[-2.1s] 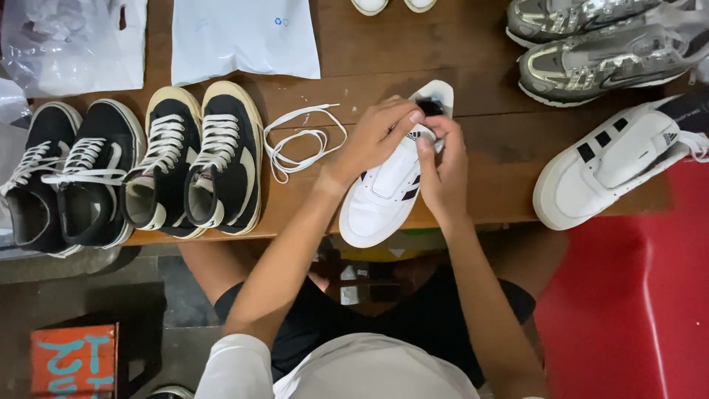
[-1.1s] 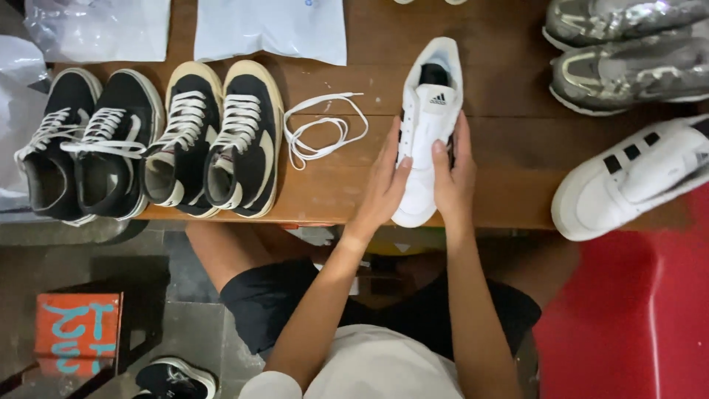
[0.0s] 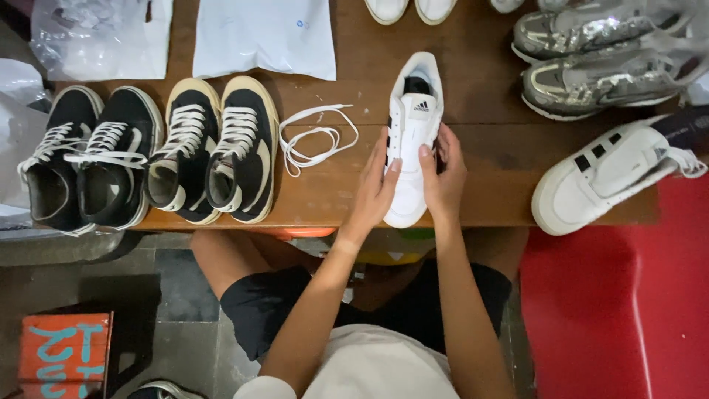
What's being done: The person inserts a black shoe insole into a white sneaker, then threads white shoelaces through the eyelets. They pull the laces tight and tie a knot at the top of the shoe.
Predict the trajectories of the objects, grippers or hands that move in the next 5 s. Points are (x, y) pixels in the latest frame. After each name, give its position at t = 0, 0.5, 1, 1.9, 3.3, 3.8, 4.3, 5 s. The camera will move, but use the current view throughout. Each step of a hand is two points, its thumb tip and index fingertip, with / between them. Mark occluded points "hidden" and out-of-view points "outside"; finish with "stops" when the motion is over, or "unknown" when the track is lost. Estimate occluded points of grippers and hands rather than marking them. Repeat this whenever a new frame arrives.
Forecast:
white shoelace: (316, 139) (316, 139) (301, 146) (317, 147) (358, 167) (358, 164) (354, 166) (351, 165)
left hand: (395, 162)/(386, 127) (336, 122)/(343, 103) (336, 116)/(341, 109) (368, 126)/(371, 122) (392, 189)/(391, 186) (402, 176)/(407, 174) (410, 174)/(415, 169) (409, 176)/(418, 166)
right hand: (422, 144)/(441, 123) (421, 145)/(440, 124) (423, 148)/(439, 126) (424, 147)/(440, 125) (438, 187)/(427, 185) (436, 179)/(434, 177) (435, 179)/(430, 178) (428, 178)/(427, 176)

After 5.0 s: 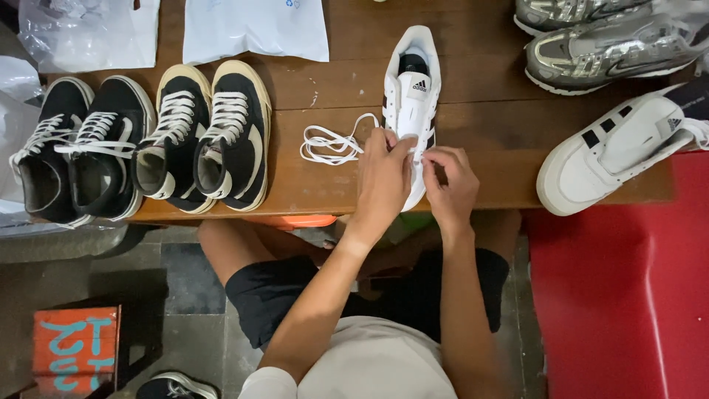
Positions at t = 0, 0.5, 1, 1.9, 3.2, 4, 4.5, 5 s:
white sneaker with black stripes: (411, 119) (410, 118) (429, 150) (414, 159) (421, 162) (418, 156) (427, 155) (423, 149)
left hand: (406, 157)/(415, 147) (406, 161)/(415, 150) (380, 168)/(391, 171) (386, 185)/(387, 184) (388, 174)/(385, 167) (389, 188)/(351, 131) (389, 184)/(361, 137) (404, 210)/(367, 169)
right hand: (426, 159)/(426, 157) (423, 158)/(419, 156) (394, 182)/(392, 180) (410, 156)/(408, 167) (401, 166)/(396, 166) (438, 140)/(443, 146) (513, 151)/(521, 154) (439, 149)/(481, 109)

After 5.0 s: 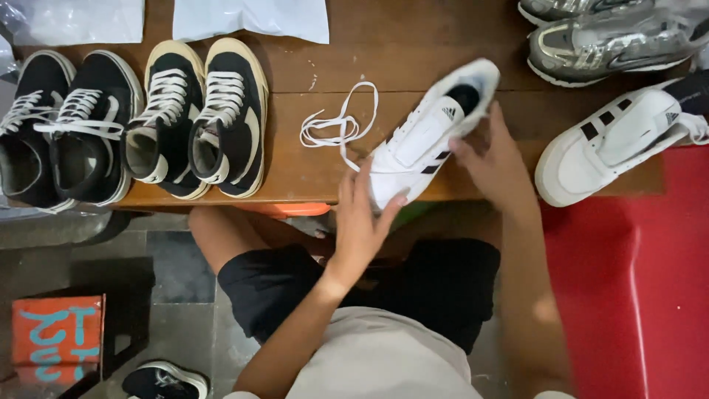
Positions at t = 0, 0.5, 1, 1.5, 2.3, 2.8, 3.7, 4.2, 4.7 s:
white shoelace: (341, 125) (343, 126) (349, 128) (349, 128) (352, 123) (359, 121) (422, 155) (457, 148) (456, 155)
left hand: (407, 199)/(371, 156) (402, 185)/(397, 184) (395, 164)/(393, 170) (377, 168)/(376, 171) (403, 168)/(399, 175) (415, 169)/(410, 180) (409, 167)/(409, 171) (397, 161)/(402, 165) (381, 161)/(386, 164)
right hand: (445, 138)/(487, 98) (464, 151)/(472, 124) (438, 174)/(429, 155) (436, 172)/(434, 152) (416, 173)/(419, 172) (430, 175)/(427, 155) (430, 164)/(435, 169) (458, 146)/(463, 124) (476, 164)/(474, 172)

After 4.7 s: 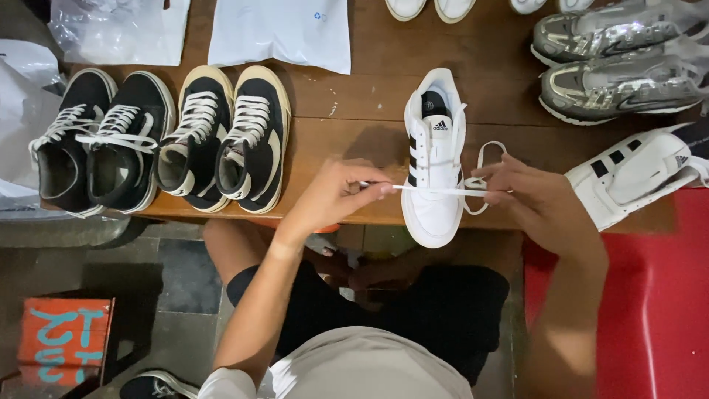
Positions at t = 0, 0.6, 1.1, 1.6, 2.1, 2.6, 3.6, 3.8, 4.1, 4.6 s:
white shoelace: (465, 186) (465, 185) (472, 180) (472, 179) (470, 179) (469, 174) (507, 165) (499, 168) stops
left hand: (393, 189)/(398, 191) (370, 177)/(372, 184) (348, 168)/(351, 171) (334, 173)/(335, 165) (328, 172)/(332, 161) (312, 163)/(319, 157) (406, 183)/(408, 159) (411, 183)/(408, 161) (424, 190)/(415, 163) (414, 190)/(425, 179)
right hand: (485, 196)/(482, 203) (504, 191)/(498, 195) (554, 181)/(554, 193) (548, 180)/(543, 193) (548, 181)/(546, 191) (568, 172)/(567, 182) (438, 179)/(433, 153) (425, 185)/(417, 180) (433, 186)/(430, 192) (426, 193)/(424, 201)

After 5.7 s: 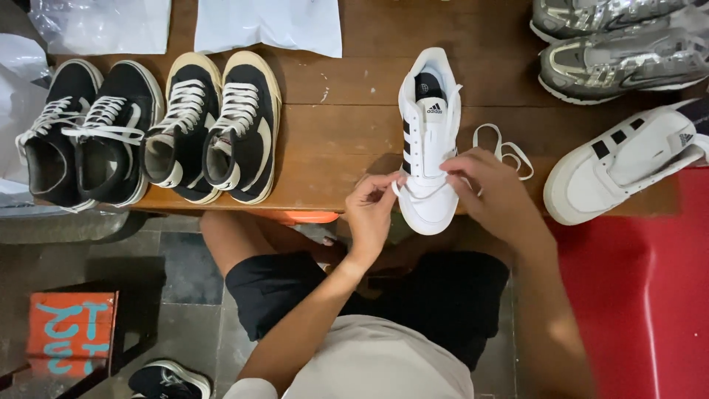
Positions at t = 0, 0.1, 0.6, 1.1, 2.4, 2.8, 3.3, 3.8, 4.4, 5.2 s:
white shoelace: (487, 156) (491, 155) (492, 156) (493, 156) (494, 156) (493, 158) (495, 161) (499, 160) (496, 160) (464, 166)
left hand: (404, 179)/(401, 176) (406, 178)/(405, 175) (408, 186)/(410, 186) (410, 190)/(414, 189) (408, 186)/(408, 182) (408, 181)/(410, 180) (403, 182)/(410, 181) (410, 177)/(409, 177) (412, 173)/(398, 169) (416, 185)/(401, 174)
right hand: (452, 181)/(443, 170) (441, 178)/(433, 171) (433, 170)/(423, 163) (434, 169)/(427, 154) (428, 174)/(426, 151) (423, 178)/(422, 152) (419, 178)/(427, 147) (426, 173)/(418, 147) (421, 171)/(407, 149) (440, 33)/(422, 31)

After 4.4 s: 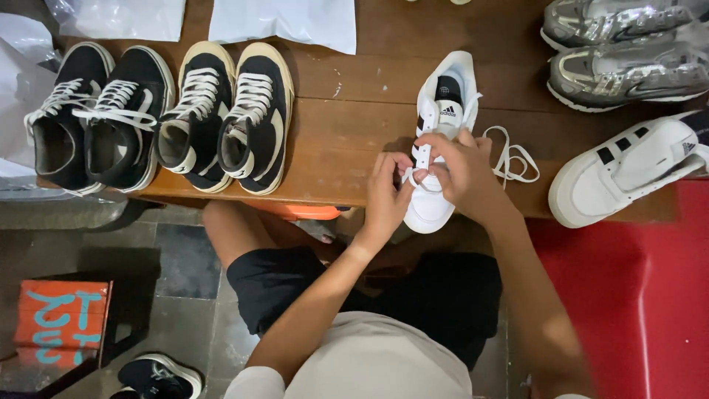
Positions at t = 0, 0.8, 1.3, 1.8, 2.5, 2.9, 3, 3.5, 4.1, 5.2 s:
white shoelace: (507, 160) (477, 163) (472, 171) (472, 171) (471, 165) (492, 168) (492, 168) (490, 172) (491, 170) (461, 165)
left hand: (423, 170)/(409, 165) (426, 181)/(411, 170) (436, 204)/(412, 162) (425, 199)/(412, 149) (456, 72)/(452, 76) (494, 73)/(493, 71) (502, 75)/(502, 74) (505, 92)/(505, 86) (486, 107)/(483, 75) (408, 181)/(388, 112)
right hand: (432, 168)/(419, 146) (457, 33)/(439, 30) (490, 66)/(492, 42) (489, 109)/(487, 92) (494, 120)/(492, 119) (514, 89)/(513, 86) (514, 84)/(514, 81) (513, 85)/(512, 80) (485, 100)/(483, 96) (501, 90)/(499, 86)

